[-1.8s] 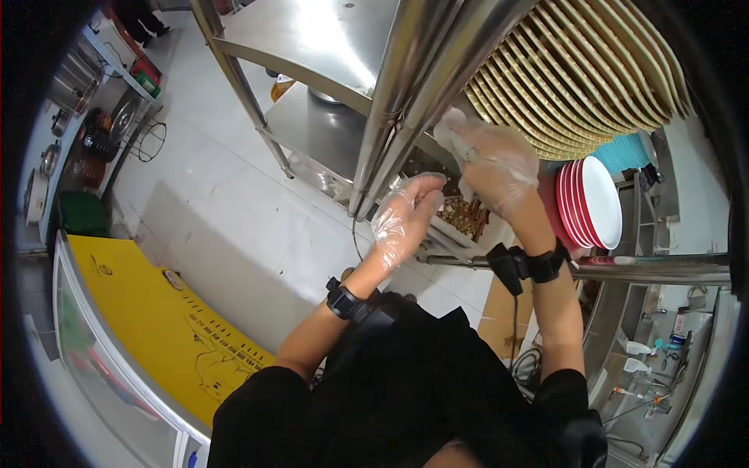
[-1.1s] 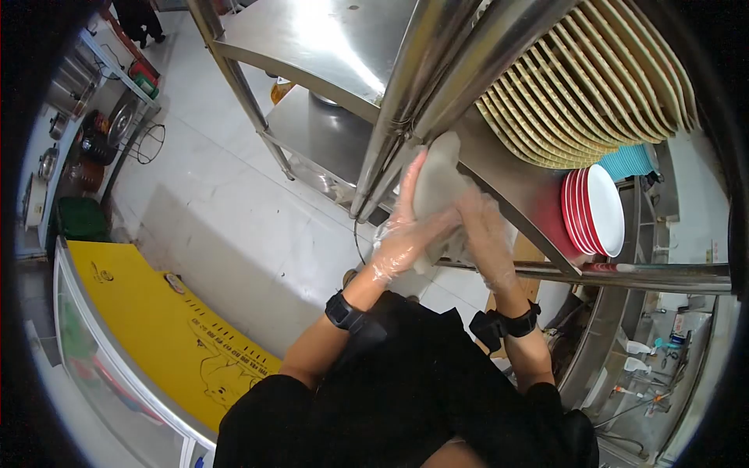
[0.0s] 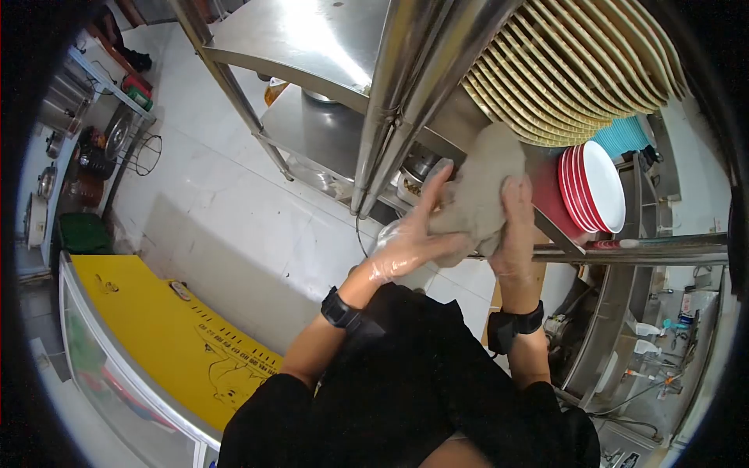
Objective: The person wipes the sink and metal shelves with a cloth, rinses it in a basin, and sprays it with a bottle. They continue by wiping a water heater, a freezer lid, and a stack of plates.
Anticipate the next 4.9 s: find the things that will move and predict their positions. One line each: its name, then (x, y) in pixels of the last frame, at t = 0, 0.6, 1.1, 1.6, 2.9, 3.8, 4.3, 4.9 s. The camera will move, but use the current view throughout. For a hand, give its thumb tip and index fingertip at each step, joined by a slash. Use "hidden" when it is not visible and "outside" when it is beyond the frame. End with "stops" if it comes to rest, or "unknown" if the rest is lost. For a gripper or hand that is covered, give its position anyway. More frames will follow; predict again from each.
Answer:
off-white cleaning cloth: (482, 187) (458, 214) (477, 225) (496, 230) (437, 188) (447, 197) (455, 210) (355, 139)
left hand: (464, 243)/(448, 174) (432, 239)/(434, 197) (430, 241)/(436, 213) (458, 267)/(455, 212) (425, 207)/(438, 207) (434, 227)/(435, 209) (433, 230)/(434, 203) (346, 137)/(326, 108)
right hand: (512, 181)/(503, 165) (488, 215)/(488, 200) (541, 184)/(523, 166) (569, 172)/(551, 154) (449, 120)/(450, 115) (475, 139)/(467, 120) (497, 195)/(490, 167) (447, 215)/(450, 182)

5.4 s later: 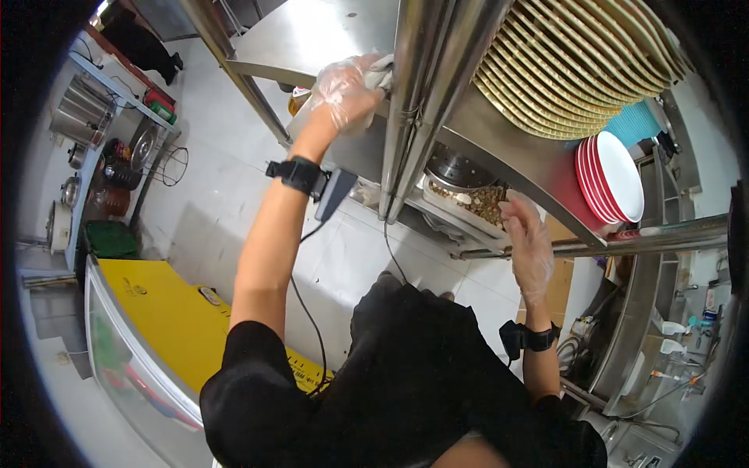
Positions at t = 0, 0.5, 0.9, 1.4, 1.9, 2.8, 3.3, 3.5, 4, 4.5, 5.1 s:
off-white cleaning cloth: (372, 77) (415, 178) (491, 220) (507, 134) (567, 189) (545, 164) (573, 198) (598, 232) (588, 246) (577, 268) (567, 271)
left hand: (380, 90)/(371, 60) (411, 200)/(401, 170) (496, 250)/(497, 203) (500, 160)/(515, 127) (551, 207)/(576, 189) (542, 182)/(553, 164) (566, 217)/(581, 197) (582, 248)/(604, 233) (570, 260)/(594, 250) (563, 278)/(584, 270) (559, 286)/(571, 271)
right hand: (515, 220)/(516, 200) (524, 239)/(528, 220) (510, 230)/(504, 208) (542, 250)/(537, 236) (580, 271)/(574, 261) (603, 281)/(599, 273) (610, 292)/(605, 284) (610, 294)/(605, 286) (606, 299)/(598, 292) (606, 305)/(602, 297) (584, 296)/(578, 283)

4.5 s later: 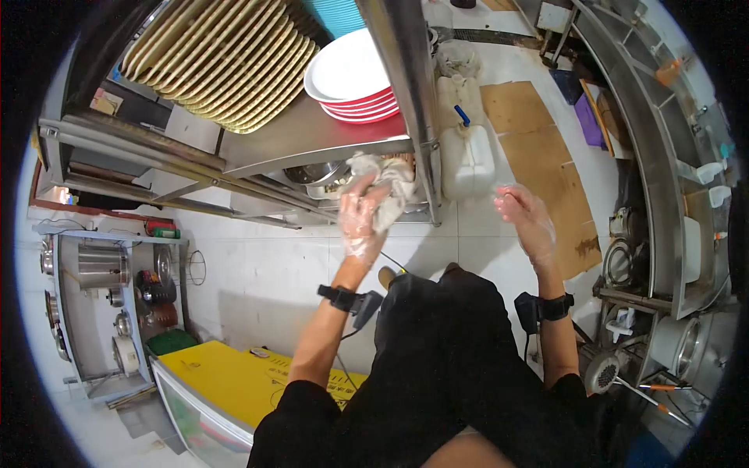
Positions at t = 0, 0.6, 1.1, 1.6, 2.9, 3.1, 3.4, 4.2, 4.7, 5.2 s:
off-white cleaning cloth: (389, 187) (428, 190) (463, 183) (445, 221) (440, 177) (433, 166) (442, 167) (446, 191) (447, 166) (429, 228)
left hand: (388, 207)/(390, 186) (433, 212)/(430, 188) (465, 223)/(440, 185) (427, 207)/(404, 208) (424, 178)/(429, 174) (423, 166)/(413, 161) (422, 174)/(411, 168) (423, 184)/(418, 180) (423, 171)/(406, 160) (417, 215)/(417, 214)
right hand: (507, 198)/(499, 191) (460, 206)/(460, 193) (468, 208)/(474, 184) (459, 224)/(462, 196) (438, 177)/(438, 160) (452, 141)/(440, 139) (467, 164)/(463, 152) (469, 193)/(466, 182) (485, 167)/(486, 165) (432, 211)/(428, 213)

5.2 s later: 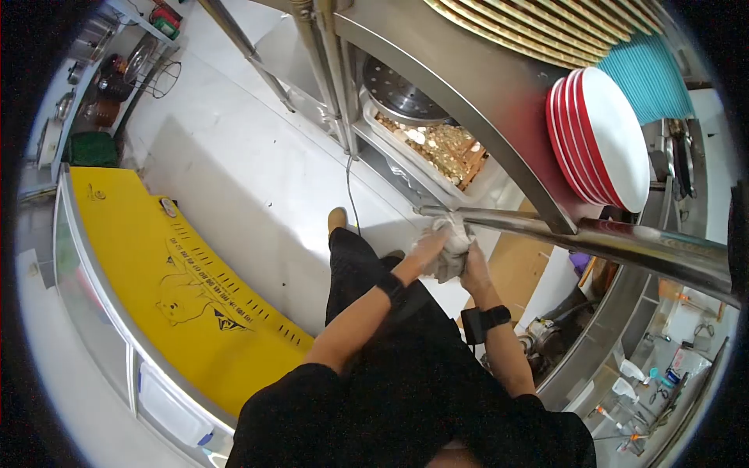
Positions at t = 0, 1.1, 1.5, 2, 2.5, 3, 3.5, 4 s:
off-white cleaning cloth: (449, 246) (335, 84) (361, 170) (429, 319) (400, 437) outside outside outside
left hand: (453, 229)/(446, 222) (316, 79)/(306, 69) (344, 149)/(336, 149) (440, 316)/(442, 306) (401, 430)/(411, 413) (384, 400)/(386, 390) (411, 402)/(411, 389) (414, 417)/(414, 403)
right hand: (467, 238)/(457, 232) (346, 83)/(394, 85) (383, 163)/(408, 170) (455, 338)/(454, 306) (399, 442)/(403, 432) outside outside outside

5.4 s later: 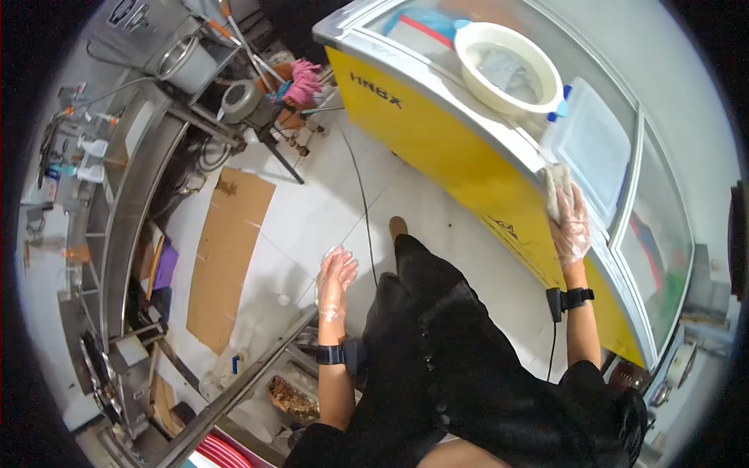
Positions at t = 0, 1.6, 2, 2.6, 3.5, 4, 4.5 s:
off-white cleaning cloth: (558, 191) (509, 278) (490, 317) (468, 437) outside outside outside
white plastic basin with blue handles: (508, 70) (511, 71) (502, 67) (501, 259) outside outside outside
left hand: (338, 255)/(340, 248) (498, 292)/(482, 263) (480, 331)/(471, 305) (459, 455)/(443, 435) outside outside outside
right hand: (552, 217)/(557, 187) (549, 96)/(537, 96) (540, 104)/(534, 94) (580, 248)/(568, 246) outside outside outside

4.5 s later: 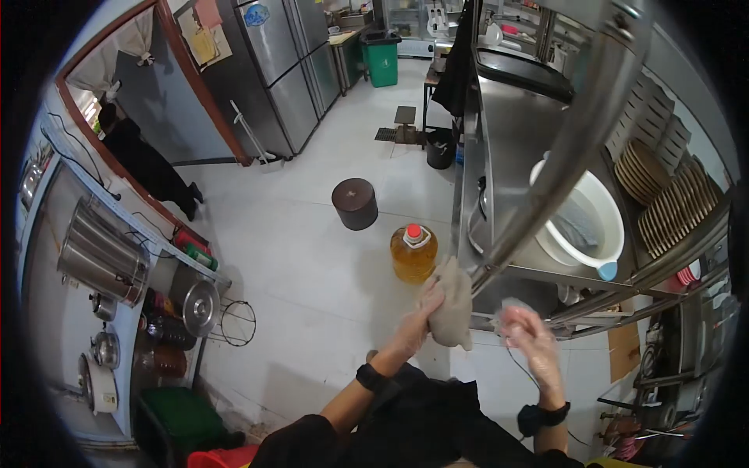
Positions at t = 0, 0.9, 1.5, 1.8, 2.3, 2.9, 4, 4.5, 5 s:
off-white cleaning cloth: (449, 304) (508, 167) (505, 124) (511, 140) (509, 136) (522, 153) (501, 139) (424, 148) (330, 116)
white plastic basin with blue handles: (577, 218) (577, 218) (577, 218) (577, 218) (577, 218) (577, 218) (554, 194) (475, 132) (366, 95)
left hand: (439, 291)/(443, 281) (390, 219)/(395, 201) (410, 159)/(416, 158) (462, 138)/(463, 126) (514, 143)/(527, 132) (528, 157)/(541, 139) (502, 141)/(513, 129) (424, 131)/(436, 139) (329, 105)/(340, 111)
right hand: (513, 329)/(514, 307) (497, 150)/(513, 139) (485, 113)/(505, 106) (494, 128)/(513, 120) (516, 142)/(532, 143) (550, 200)/(531, 223) (538, 209)/(537, 218) (465, 151)/(467, 157) (362, 106)/(367, 114)

